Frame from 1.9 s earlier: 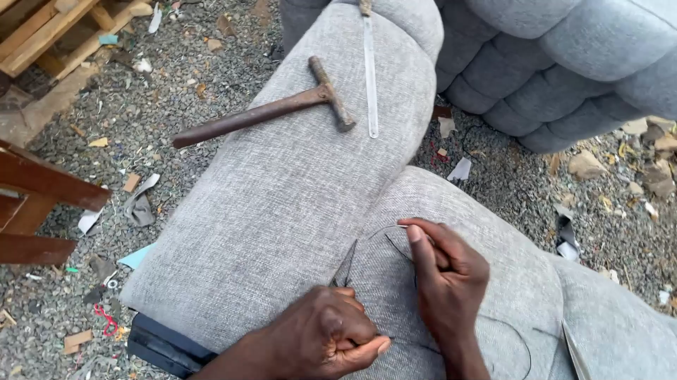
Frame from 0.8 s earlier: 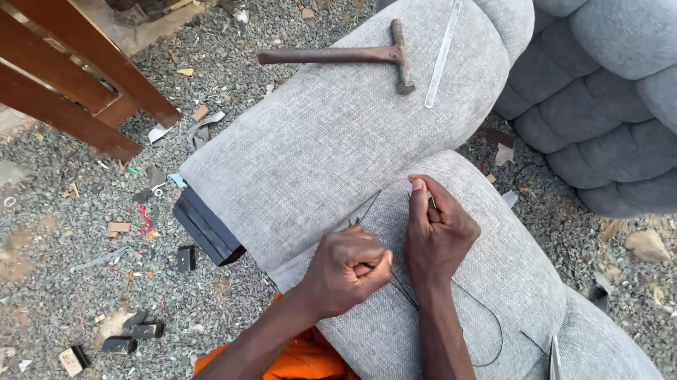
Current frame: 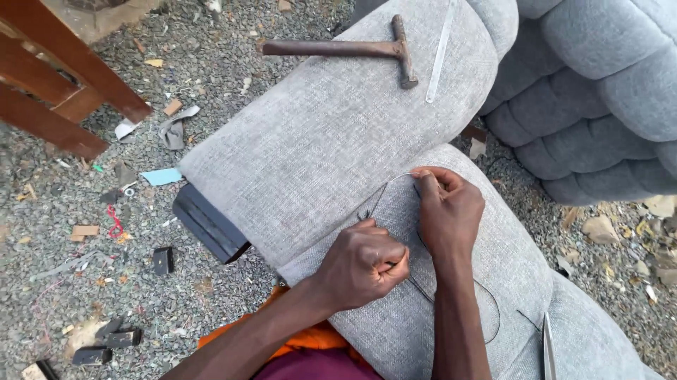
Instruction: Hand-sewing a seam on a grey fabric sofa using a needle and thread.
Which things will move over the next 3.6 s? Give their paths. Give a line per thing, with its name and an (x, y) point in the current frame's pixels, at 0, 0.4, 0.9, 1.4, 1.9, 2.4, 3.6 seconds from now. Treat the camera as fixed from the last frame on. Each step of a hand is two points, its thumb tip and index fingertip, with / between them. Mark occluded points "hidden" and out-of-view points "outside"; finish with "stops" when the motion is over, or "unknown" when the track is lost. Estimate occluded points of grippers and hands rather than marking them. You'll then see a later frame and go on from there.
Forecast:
black sewing thread: (418, 287) (418, 292) (434, 298) (436, 302) (430, 300) (438, 298) (417, 268)
left hand: (402, 253)/(376, 276) (401, 261)/(385, 282) (413, 267)/(410, 289) (425, 269)/(405, 288) (424, 267)/(410, 286) (436, 271)/(425, 279) (393, 203)/(387, 194)
right hand: (425, 176)/(411, 177) (425, 175)/(417, 179) (422, 168)/(412, 171) (416, 173)/(404, 174) (422, 169)/(411, 171) (424, 174)/(425, 178) (415, 173)/(413, 168)

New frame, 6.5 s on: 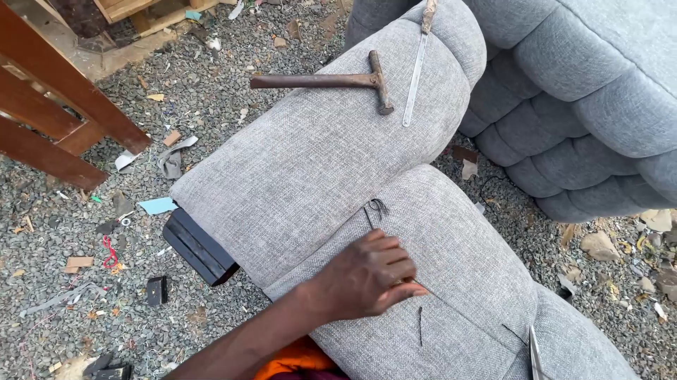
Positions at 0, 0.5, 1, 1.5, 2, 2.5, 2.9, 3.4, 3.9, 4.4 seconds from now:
curved metal needle: hidden hidden (653, 293) (386, 202) (389, 203) (384, 201) (389, 200) (391, 201) (385, 202) (386, 196)
black sewing thread: (428, 291) (397, 286) (395, 285) (372, 268) (370, 267) (389, 279) stops
left hand: (422, 293)/(407, 279) (363, 264)/(327, 274) (359, 262)/(338, 283) (371, 274)/(346, 303) stops

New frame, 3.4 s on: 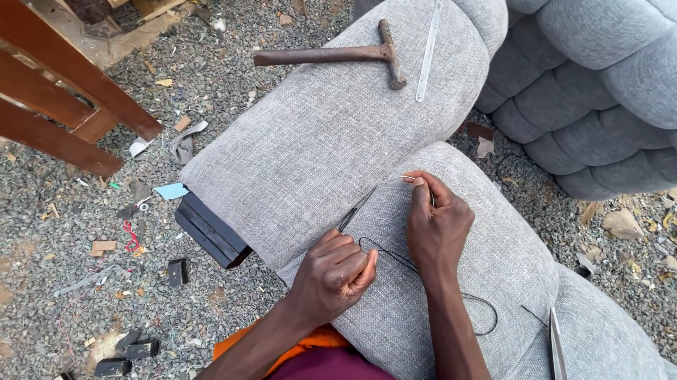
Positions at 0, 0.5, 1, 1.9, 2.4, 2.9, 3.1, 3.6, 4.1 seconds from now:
curved metal needle: (400, 178) (394, 180) (395, 174) (391, 174) (394, 171) (393, 176) (385, 180) (376, 182) (382, 179)
black sewing thread: (397, 258) (397, 258) (399, 259) (405, 265) (410, 271) (427, 279) (410, 284) stops
left hand: (375, 251)/(354, 283) (374, 252)/(353, 282) (375, 250)/(353, 283) (381, 269)/(361, 293) (411, 295)/(384, 302) (409, 331)/(420, 294) (363, 296)/(362, 280) (344, 209)/(350, 195) (371, 212)/(368, 206)
right hand: (421, 181)/(405, 179) (410, 181)/(400, 179) (407, 171)/(399, 174) (387, 174)/(388, 183) (396, 174)/(393, 177) (402, 181)/(403, 178) (396, 181)/(395, 179) (399, 181)/(398, 176) (380, 183)/(388, 175)

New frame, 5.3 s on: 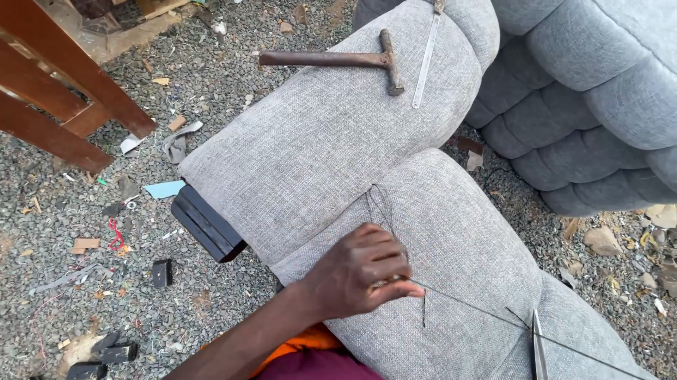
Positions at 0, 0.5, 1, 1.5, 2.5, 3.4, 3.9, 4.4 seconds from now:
curved metal needle: hidden hidden hidden (386, 180) (390, 186) (381, 187) (384, 186) (376, 191)
black sewing thread: (428, 288) (397, 305) (395, 285) (376, 274) (382, 276) (412, 293) (410, 296) (379, 267)
left hand: (422, 296)/(406, 280) (376, 301)/(332, 286) (350, 274)/(321, 300) (373, 284)/(340, 306) (376, 281)/(342, 306) (422, 343)/(380, 342) (420, 340)/(379, 342) (428, 348)/(409, 340)

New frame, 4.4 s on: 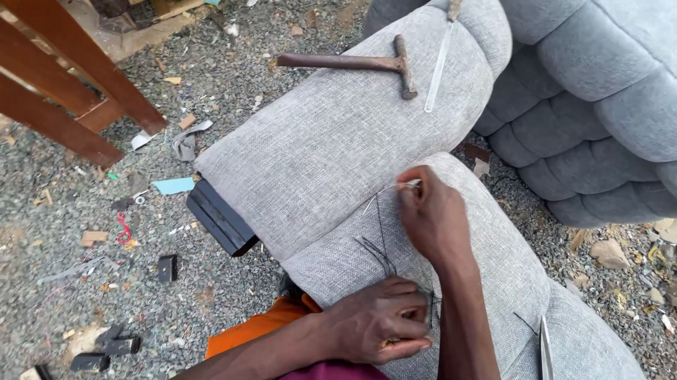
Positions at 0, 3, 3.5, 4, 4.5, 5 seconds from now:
curved metal needle: (385, 190) hidden hidden (624, 262) (393, 190) (393, 191)
black sewing thread: (386, 264) (394, 298) (392, 293) (389, 293) (351, 263) (343, 258)
left hand: (433, 345)/(414, 337) (362, 287)/(313, 282) (360, 274)/(345, 264) (339, 279)/(313, 299) (311, 238)/(289, 265) (302, 229)/(271, 251)

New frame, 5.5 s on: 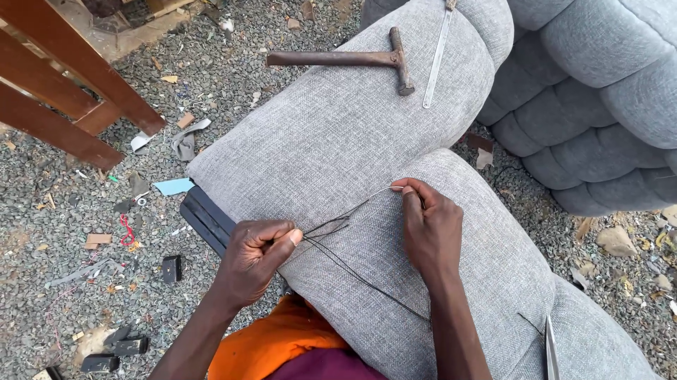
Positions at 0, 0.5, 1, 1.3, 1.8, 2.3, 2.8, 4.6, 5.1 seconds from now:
curved metal needle: (391, 188) (392, 184) (395, 183) (391, 179) (385, 187) (372, 196) (368, 197) hidden hidden
black sewing thread: (341, 264) (340, 264) (342, 268) (343, 269) (360, 281) (363, 281) (350, 283) (386, 310) (390, 304)
left hand: (299, 230)/(269, 263) (299, 230)/(270, 264) (298, 232)/(269, 264) (298, 232)/(268, 264) (333, 284)/(306, 313) (307, 298)/(320, 296) (344, 237)/(349, 217) (350, 303)/(310, 311) (346, 306)/(306, 326)
right hand: (410, 193)/(393, 194) (410, 192)/(392, 188) (398, 182)/(391, 177) (391, 186)/(389, 182) (394, 189)/(395, 185) (396, 192)/(399, 191) (375, 196)/(381, 193) unknown

